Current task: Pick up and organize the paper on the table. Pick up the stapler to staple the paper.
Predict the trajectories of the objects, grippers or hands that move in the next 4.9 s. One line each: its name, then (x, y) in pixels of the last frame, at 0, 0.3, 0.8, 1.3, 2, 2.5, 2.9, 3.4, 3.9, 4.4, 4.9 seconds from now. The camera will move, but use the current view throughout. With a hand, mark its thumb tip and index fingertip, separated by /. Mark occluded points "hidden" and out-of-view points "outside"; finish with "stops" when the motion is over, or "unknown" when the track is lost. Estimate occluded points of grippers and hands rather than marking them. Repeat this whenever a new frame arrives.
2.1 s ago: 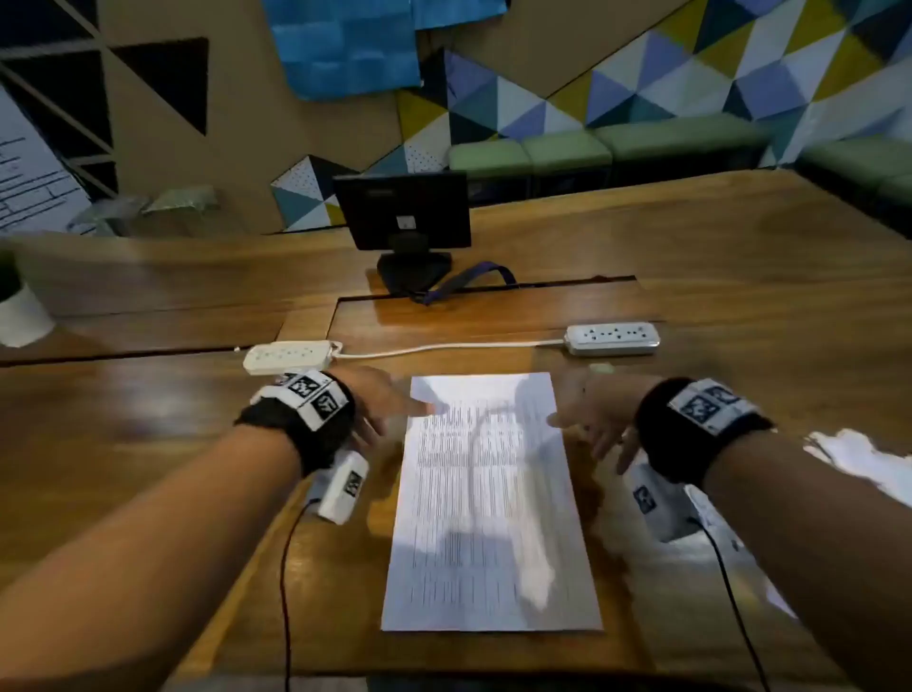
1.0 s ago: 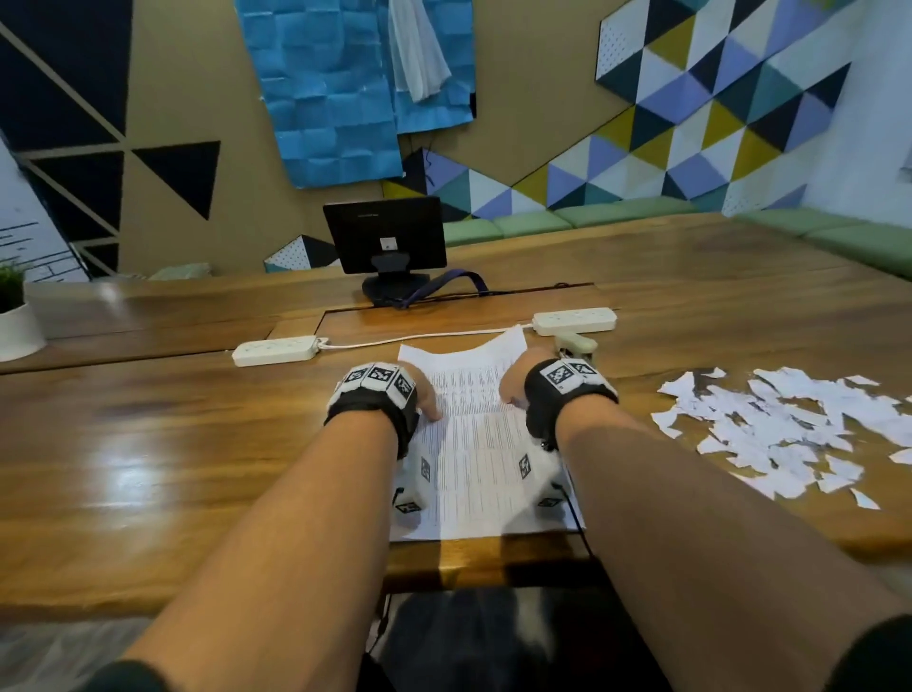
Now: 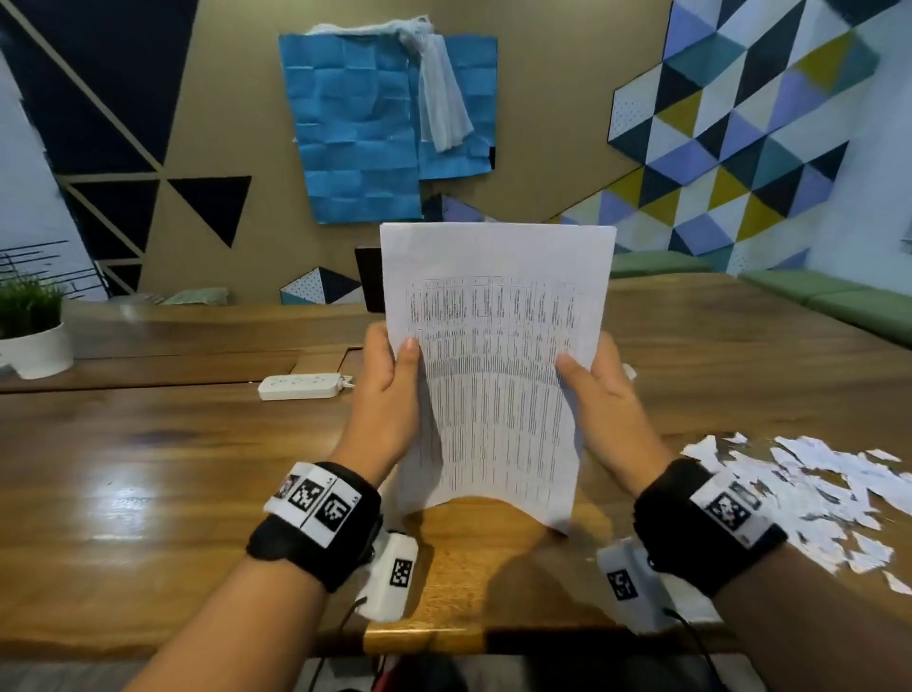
stack of printed paper: (492, 371) (490, 365) (485, 361) (467, 368) (462, 370) (476, 370) (472, 369) (475, 371) (498, 421) (496, 488) (559, 506)
beige stapler: (602, 405) (602, 405) (569, 321) (491, 123) (418, 157) (437, 158) (648, 337) (638, 372) (629, 402) (621, 429) (621, 429)
left hand: (409, 335)/(415, 330) (405, 347)/(410, 337) (403, 346)/(410, 338) (409, 348)/(416, 342) (417, 351)/(424, 348) (429, 353)/(434, 345) (397, 338)/(400, 333) (399, 337)/(403, 329) (426, 414)/(437, 410) (447, 456)/(428, 439) outside/(756, 630)
right hand: (562, 355)/(556, 326) (634, 293)/(614, 319) (576, 387)/(582, 400) (486, 79)/(504, 78) (399, 115)/(418, 146) (403, 98)/(426, 142) (632, 302)/(644, 317) (591, 421)/(603, 420) (563, 402)/(556, 402) (566, 461)/(575, 468) outside

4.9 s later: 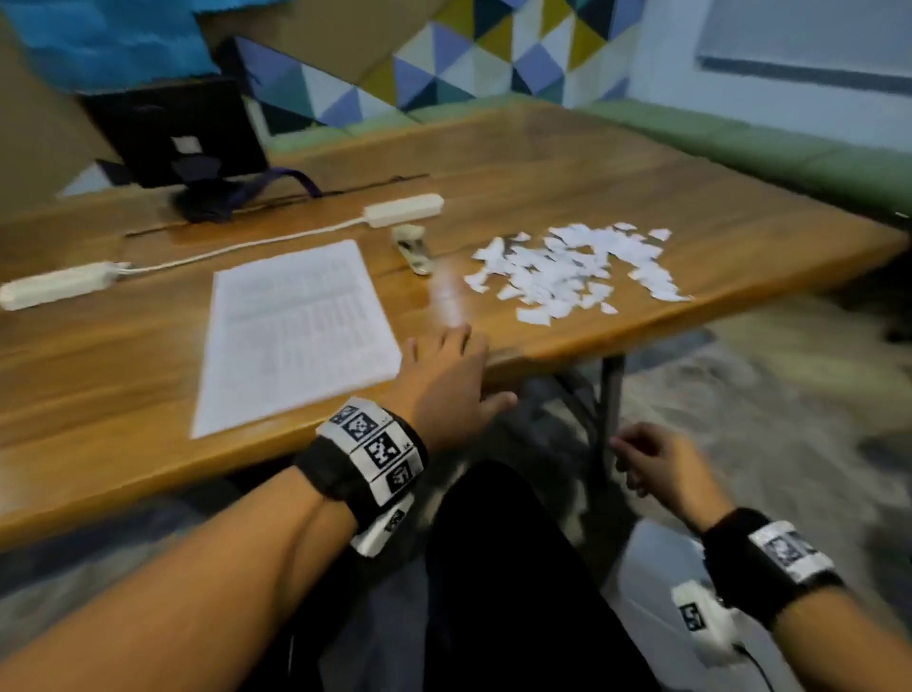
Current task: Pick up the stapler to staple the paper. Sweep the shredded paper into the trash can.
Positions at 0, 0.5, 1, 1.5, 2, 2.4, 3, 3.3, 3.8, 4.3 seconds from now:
white plastic trash can: (663, 592) (663, 592) (656, 491) (604, 447) (560, 442) (564, 431) (584, 424) (594, 432) (589, 415) (587, 423)
pile of shredded paper: (570, 267) (570, 267) (570, 267) (570, 267) (570, 267) (570, 267) (527, 256) (528, 257) (522, 259) (521, 261)
left hand: (514, 401)/(482, 355) (518, 376)/(476, 309) (525, 393)/(517, 316) (565, 415)/(546, 442) (498, 426)/(508, 459) (492, 411)/(495, 443) (515, 406)/(519, 434) (528, 404)/(528, 411) (520, 404)/(527, 425) (509, 407)/(511, 425)
right hand: (619, 449)/(624, 461) (719, 618)/(755, 640) (713, 512)/(720, 538) (705, 422)/(710, 449) (762, 279)/(746, 293) (639, 139)/(650, 154) (622, 257)/(608, 246) (603, 279)/(592, 265) (636, 216)/(638, 204) (566, 219)/(572, 218)

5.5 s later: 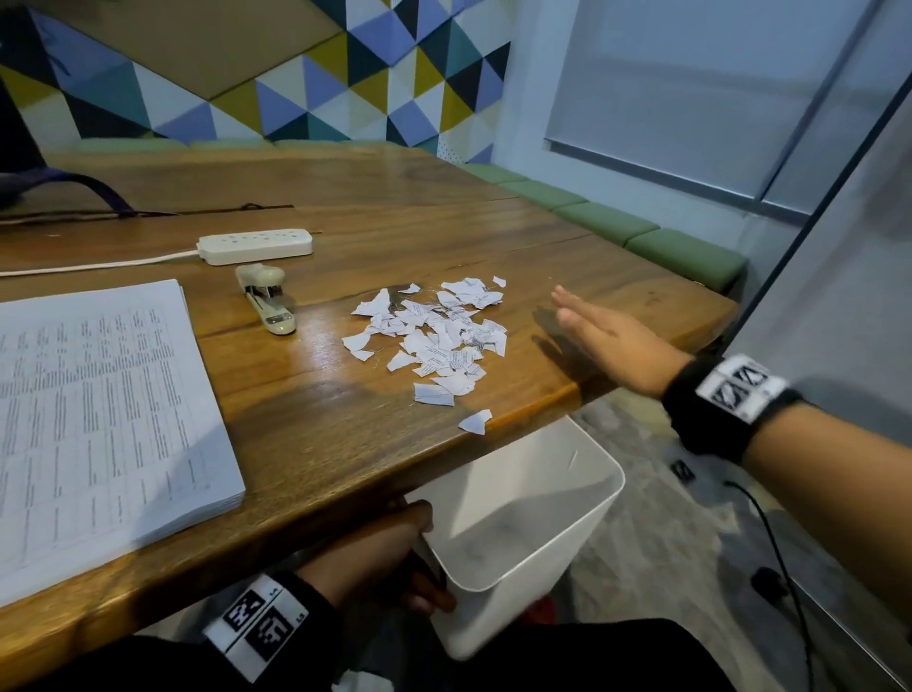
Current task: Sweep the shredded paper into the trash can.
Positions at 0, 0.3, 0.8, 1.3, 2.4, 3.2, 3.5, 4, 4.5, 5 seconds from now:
white plastic trash can: (513, 528) (506, 532) (513, 521) (508, 530) (506, 548) (482, 552) (498, 539) (506, 533) (512, 543) (491, 556)
pile of shredded paper: (439, 338) (439, 338) (440, 338) (429, 352) (422, 354) (418, 354) (418, 354) (420, 352) (413, 358) (415, 364)
left hand: (431, 522)/(422, 534) (419, 525)/(420, 544) (423, 530)/(432, 572) (425, 531)/(430, 565) (420, 541)/(419, 551) (415, 541)/(413, 543) (417, 547)/(421, 565) (413, 548)/(422, 573) (424, 551)/(427, 575) (424, 550)/(422, 551)
right hand: (557, 314)/(551, 291) (551, 285)/(548, 298) (503, 280)/(501, 275) (501, 380)/(484, 340) (514, 402)/(496, 363) (523, 516)/(482, 455) (541, 323)/(525, 297) (449, 291)/(457, 302) (494, 382)/(464, 349) (538, 503)/(491, 434)

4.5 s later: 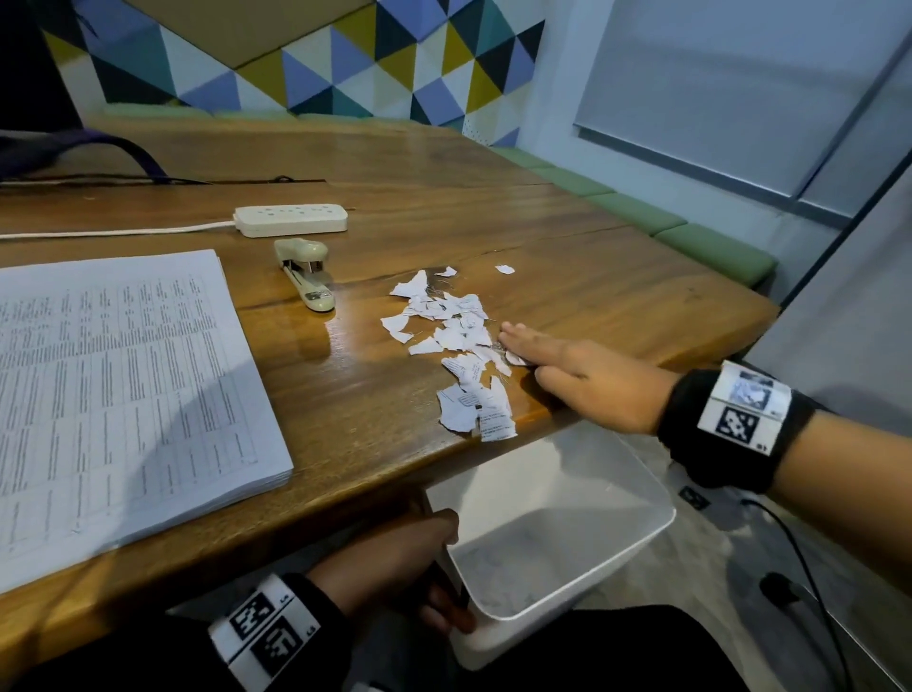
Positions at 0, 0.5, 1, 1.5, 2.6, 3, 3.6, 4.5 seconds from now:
white plastic trash can: (544, 535) (523, 547) (509, 549) (514, 548) (525, 533) (536, 521) (526, 537) (492, 558)
pile of shredded paper: (456, 342) (462, 349) (454, 350) (450, 350) (443, 324) (443, 324) (438, 344) (418, 320)
left hand: (456, 538)/(456, 561) (457, 537)/(452, 537) (452, 529)/(453, 542) (449, 529)/(446, 540) (436, 532)/(441, 557) (439, 529)/(448, 558) (437, 542)/(445, 566) (435, 554)/(444, 562)
right hand: (538, 373)/(504, 336) (585, 499)/(537, 425) (564, 476)/(517, 408) (514, 419)/(486, 369) (553, 325)/(520, 284) (495, 265)/(503, 284) (499, 380)/(479, 342) (551, 520)/(498, 462)

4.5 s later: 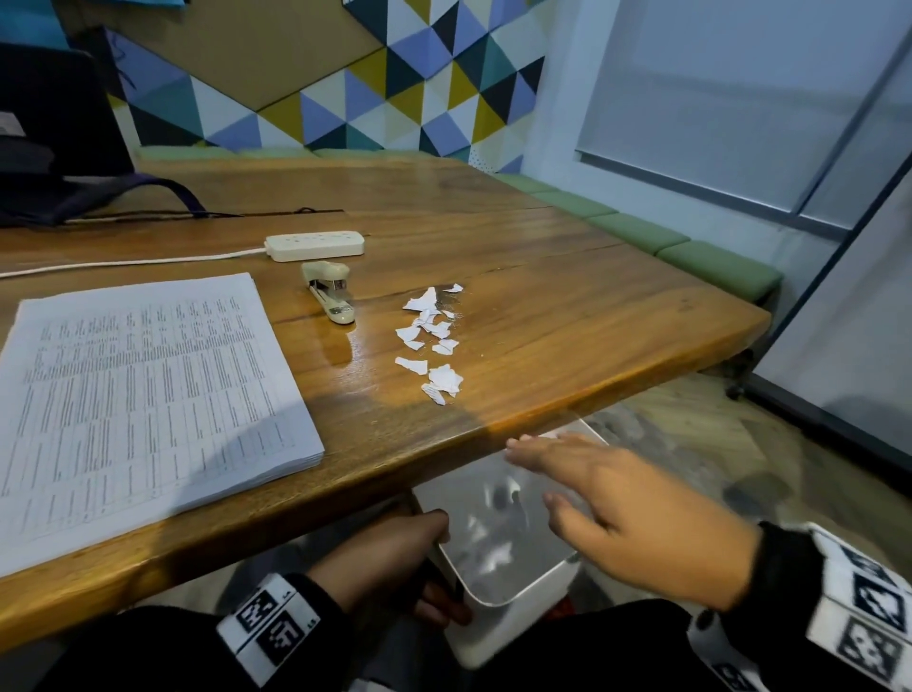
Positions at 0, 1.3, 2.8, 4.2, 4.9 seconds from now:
white plastic trash can: (499, 542) (516, 523) (499, 543) (520, 515) (513, 508)
pile of shredded paper: (432, 340) (432, 340) (434, 397) (415, 387) (415, 387)
left hand: (447, 537)/(456, 548) (428, 542)/(429, 547) (421, 531)/(422, 542) (423, 527)/(436, 564) (423, 520)/(427, 553)
right hand: (546, 493)/(501, 447) (547, 319)/(540, 306) (469, 426)/(435, 377) (453, 357)/(438, 331) (402, 310)/(401, 310)

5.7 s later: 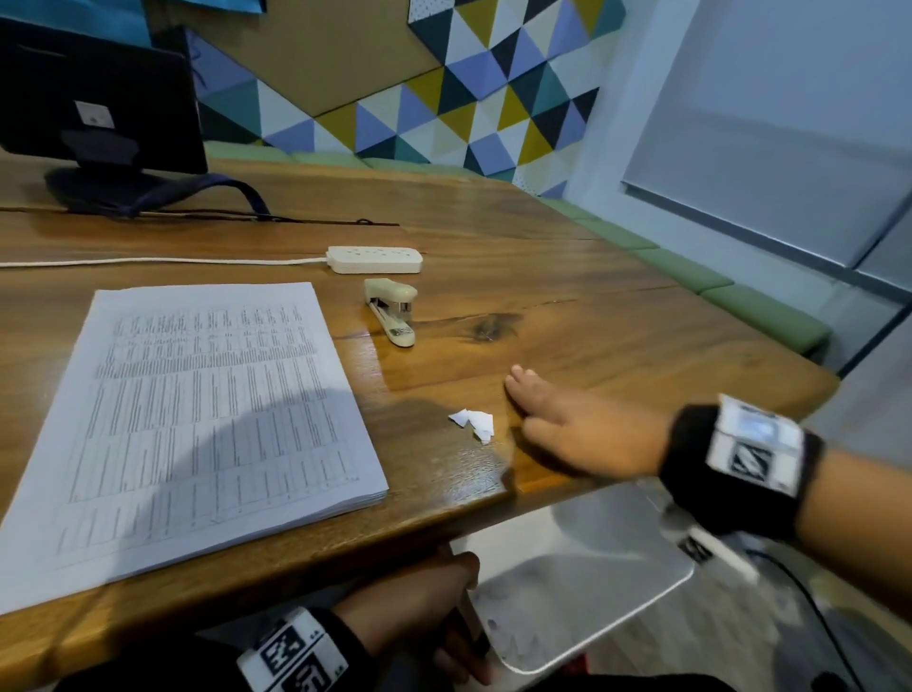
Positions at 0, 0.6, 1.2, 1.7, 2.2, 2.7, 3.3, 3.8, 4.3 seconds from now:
white plastic trash can: (570, 578) (568, 581) (566, 609) (562, 596) (550, 605) (543, 613) (578, 637) (629, 604) (581, 606)
pile of shredded paper: (475, 422) (475, 422) (516, 433) (549, 442) (523, 632) (512, 654) (499, 682) (555, 628) (530, 639)
left hand: (472, 576)/(474, 596) (472, 570)/(477, 605) (469, 594)/(477, 617) (467, 587)/(472, 616) (468, 593)/(466, 604) (465, 613)/(465, 612) (478, 639)/(478, 655) (452, 609)/(453, 626) outside
right hand: (518, 420)/(508, 376) (505, 401)/(479, 374) (553, 480)/(487, 436) (568, 443)/(529, 395) (564, 472)/(516, 420) (628, 525)/(593, 467) (653, 621)/(678, 600) (711, 633)/(722, 659) (660, 637)/(656, 651)

